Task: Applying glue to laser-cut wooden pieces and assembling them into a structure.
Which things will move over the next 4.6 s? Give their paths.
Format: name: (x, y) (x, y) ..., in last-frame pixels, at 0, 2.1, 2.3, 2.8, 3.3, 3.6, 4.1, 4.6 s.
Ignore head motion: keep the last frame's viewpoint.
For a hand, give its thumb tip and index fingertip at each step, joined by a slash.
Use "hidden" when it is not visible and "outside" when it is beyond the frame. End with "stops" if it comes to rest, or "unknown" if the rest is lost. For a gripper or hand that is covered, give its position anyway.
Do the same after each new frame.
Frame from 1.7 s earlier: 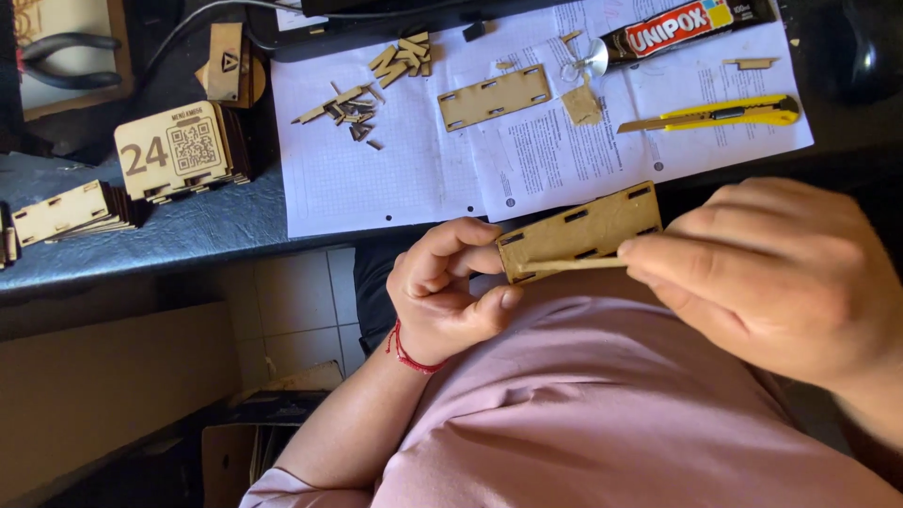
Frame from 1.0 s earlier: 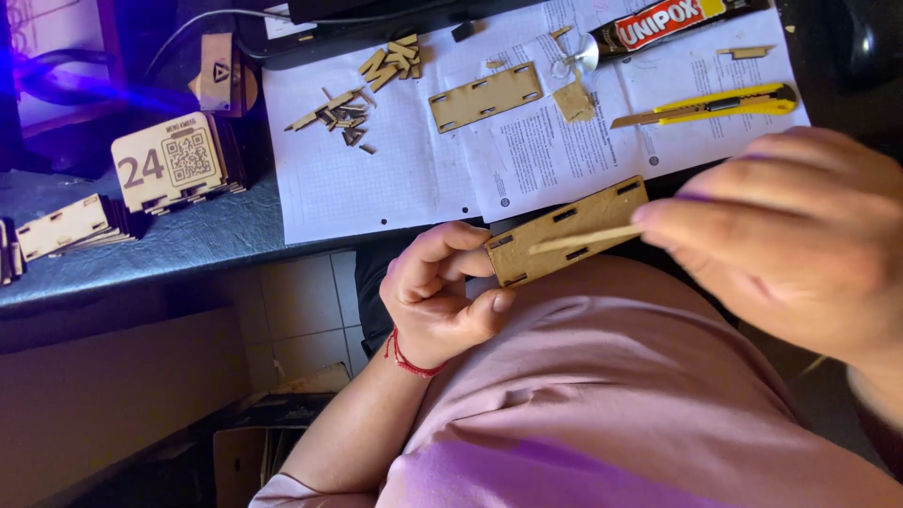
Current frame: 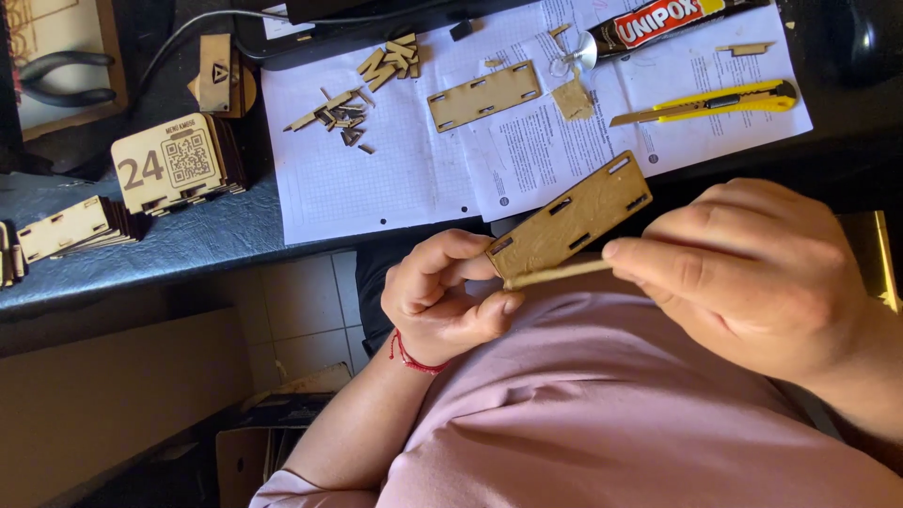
slotted wooden panel: (570, 217) (414, 403) (396, 397) (418, 379) (419, 375) (432, 379) (439, 372) (455, 355)
thin wooden glue stick: (590, 267) (599, 311) (541, 322) (498, 303) (542, 325) (560, 296) (548, 317) (553, 355)
left hand: (515, 295)/(474, 245) (325, 340)/(390, 296) (331, 312)/(414, 294) (359, 298)/(441, 285) (367, 294)/(445, 282) (378, 296)/(456, 284) (385, 289)/(467, 279) (385, 292)/(463, 260)
right hand: (623, 254)/(615, 245) (639, 295)/(622, 264) (602, 320)/(575, 284) (543, 317)/(519, 279) (602, 334)/(555, 307) (632, 337)/(593, 309) (608, 363)/(562, 322) (608, 416)/(549, 359)

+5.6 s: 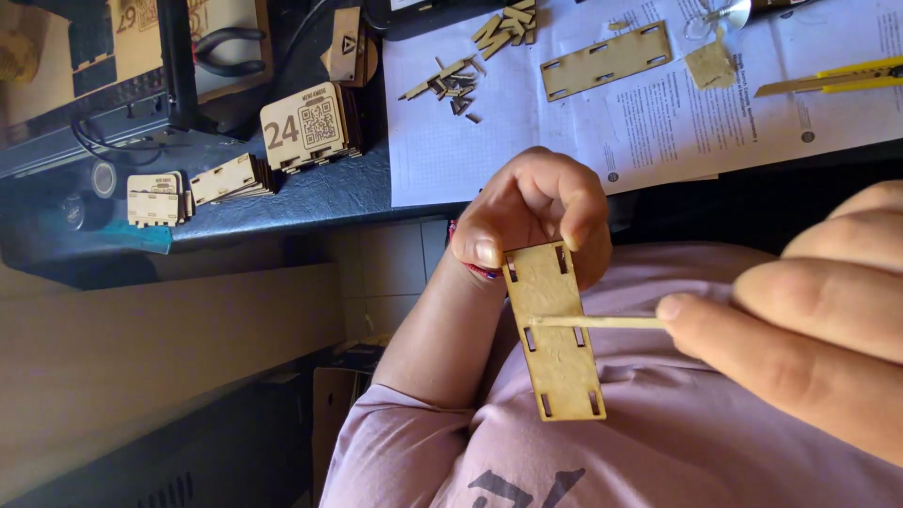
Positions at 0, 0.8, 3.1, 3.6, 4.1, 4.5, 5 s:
slotted wooden panel: (555, 332) (561, 322) (570, 336) (574, 328) (579, 142) (618, 111) (612, 119)
thin wooden glue stick: (638, 323) (653, 354) hidden (655, 356) (866, 190) (871, 105) (801, 39)
left hand: (498, 253)/(576, 238) (499, 248)/(576, 227) (508, 267)/(584, 246) (512, 258)/(583, 235) (524, 158)/(516, 116) (569, 153)/(558, 114) (553, 156)/(551, 116)
right hand: (703, 347)/(650, 322) (710, 359)/(667, 340) unknown

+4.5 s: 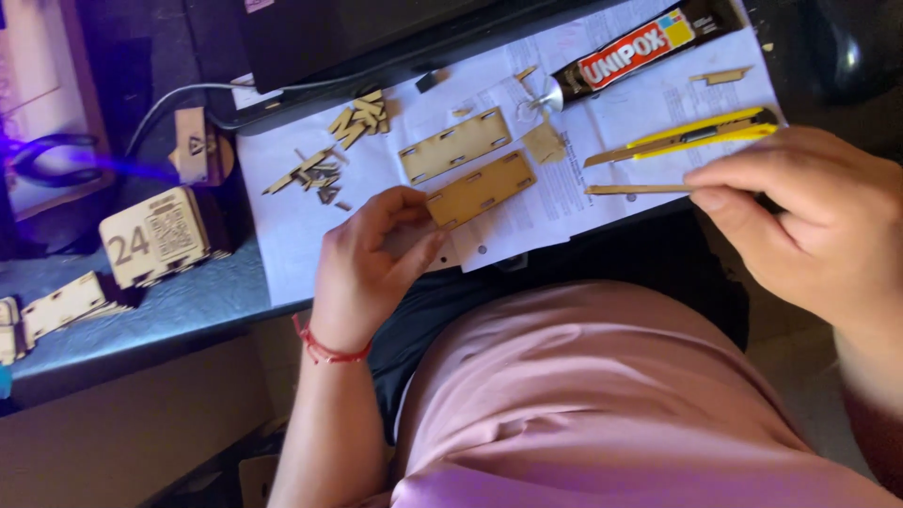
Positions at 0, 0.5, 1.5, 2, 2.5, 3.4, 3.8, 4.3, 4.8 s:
slotted wooden panel: (454, 144) (454, 144) (443, 155) (444, 158) (416, 181) (456, 200) (470, 195) stops
thin wooden glue stick: (663, 188) (608, 127) hidden hidden hidden hidden (603, 130) stops
left hand: (439, 238)/(423, 202) (428, 239)/(419, 203) (374, 178)/(362, 191) (347, 228)/(320, 269) (326, 231)/(352, 211) (430, 238)/(408, 191) (437, 234)/(419, 187) stops
right hand: (699, 175)/(698, 172) (626, 115)/(624, 120) (499, 138)/(509, 134) (490, 149)/(483, 126) (467, 148)/(459, 154) (508, 182)/(505, 188) (572, 175)/(543, 186) (570, 193)/(527, 188) (564, 192)/(520, 192)

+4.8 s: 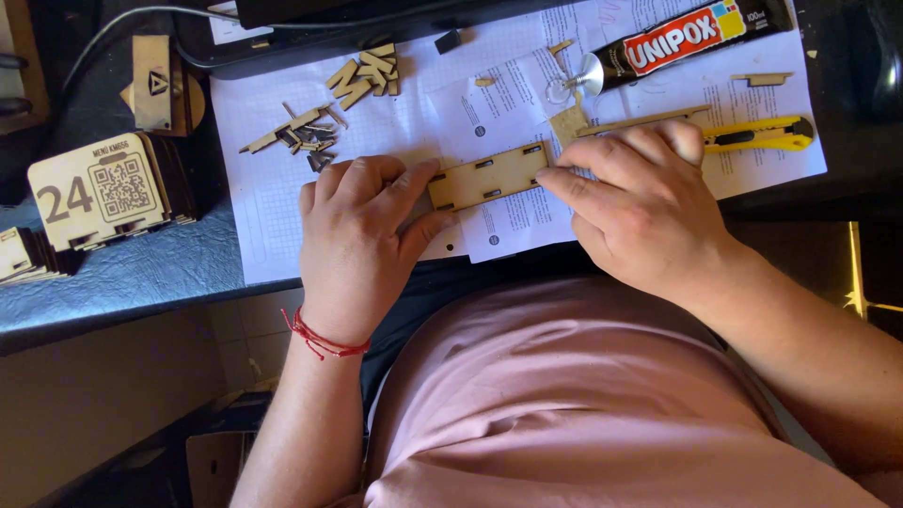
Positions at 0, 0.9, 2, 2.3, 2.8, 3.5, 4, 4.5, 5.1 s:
slotted wooden panel: (488, 179) (485, 174) (563, 326) (570, 324) (533, 320) (566, 401) (564, 412) (498, 295) (527, 262)
slotted wooden panel: (488, 175) (486, 179) (578, 373) (582, 374) (562, 364) (606, 479) (598, 487) hidden hidden
left hand: (448, 216)/(429, 162) (449, 222)/(432, 185) (486, 448)/(500, 392) (491, 443)/(507, 393) (514, 396)/(491, 363) outside/(570, 454) outside/(564, 457) (512, 350)/(486, 341) (489, 383)/(464, 289)
right hand: (591, 183)/(544, 178) (568, 181)/(565, 155) (625, 335)/(629, 325) (628, 337)/(638, 322) (623, 374)/(628, 336) (607, 480)/(604, 443) (609, 486)/(600, 457) (576, 371)/(609, 295) (607, 331)/(609, 228)

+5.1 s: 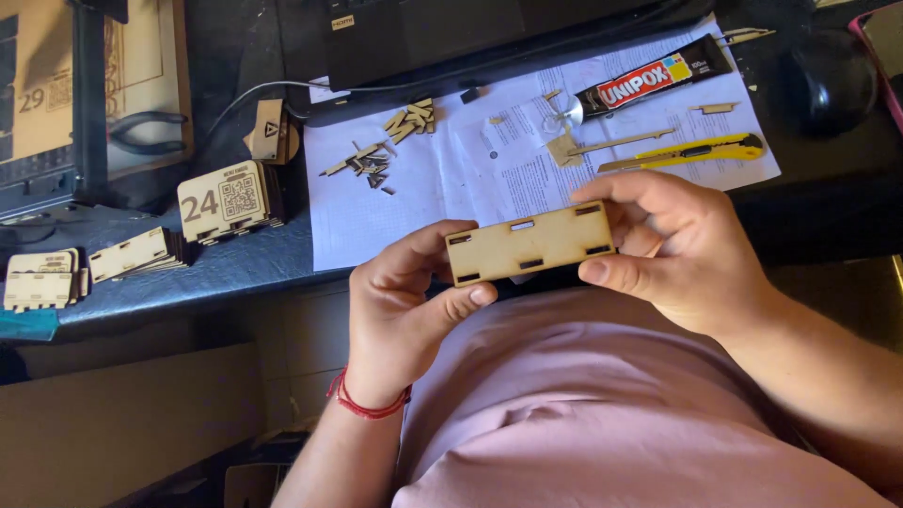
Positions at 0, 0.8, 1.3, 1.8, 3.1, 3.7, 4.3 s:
slotted wooden panel: (531, 244) (544, 274) (541, 268) (557, 331) (558, 342) (559, 323) (564, 312)
slotted wooden panel: hidden hidden hidden (557, 321) (556, 331) (557, 305) (561, 299)
left hand: (493, 297)/(476, 237) (501, 322)/(481, 253) (506, 291)/(501, 278) (529, 343)/(532, 312) (514, 350)/(533, 320) (516, 328)/(523, 309) (543, 356)/(522, 279)
right hand: (587, 277)/(583, 201) (597, 306)/(613, 231) (596, 296)/(590, 217) (569, 352)/(555, 291) (582, 359)/(570, 324) (582, 328)/(556, 266) (575, 324)/(580, 245)

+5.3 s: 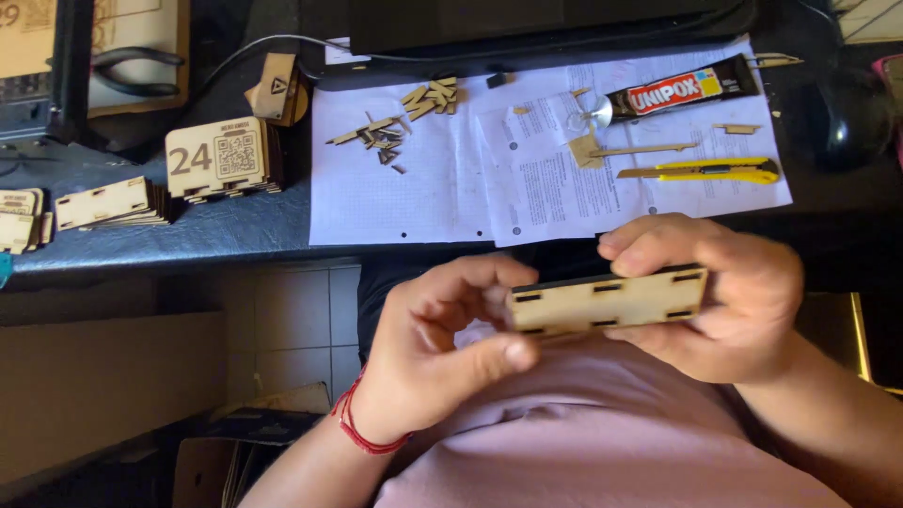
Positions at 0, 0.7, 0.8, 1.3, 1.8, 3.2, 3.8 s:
slotted wooden panel: (607, 301) (568, 287) (568, 288) (576, 297) hidden hidden hidden
slotted wooden panel: (607, 279) (589, 269) (589, 271) (591, 276) (549, 166) (405, 149) (405, 149)
left hand: (530, 361)/(527, 279) (520, 305)/(505, 291) (521, 305)/(505, 296) (541, 335)/(533, 272) (521, 217)/(524, 181) (318, 282)/(323, 256) (237, 330)/(223, 372)
right hand: (613, 333)/(651, 258) (654, 287)/(650, 273) (652, 288)/(653, 273) (646, 281)/(639, 267) (631, 214)/(643, 193) (339, 307)/(318, 324) (534, 251)/(531, 259)

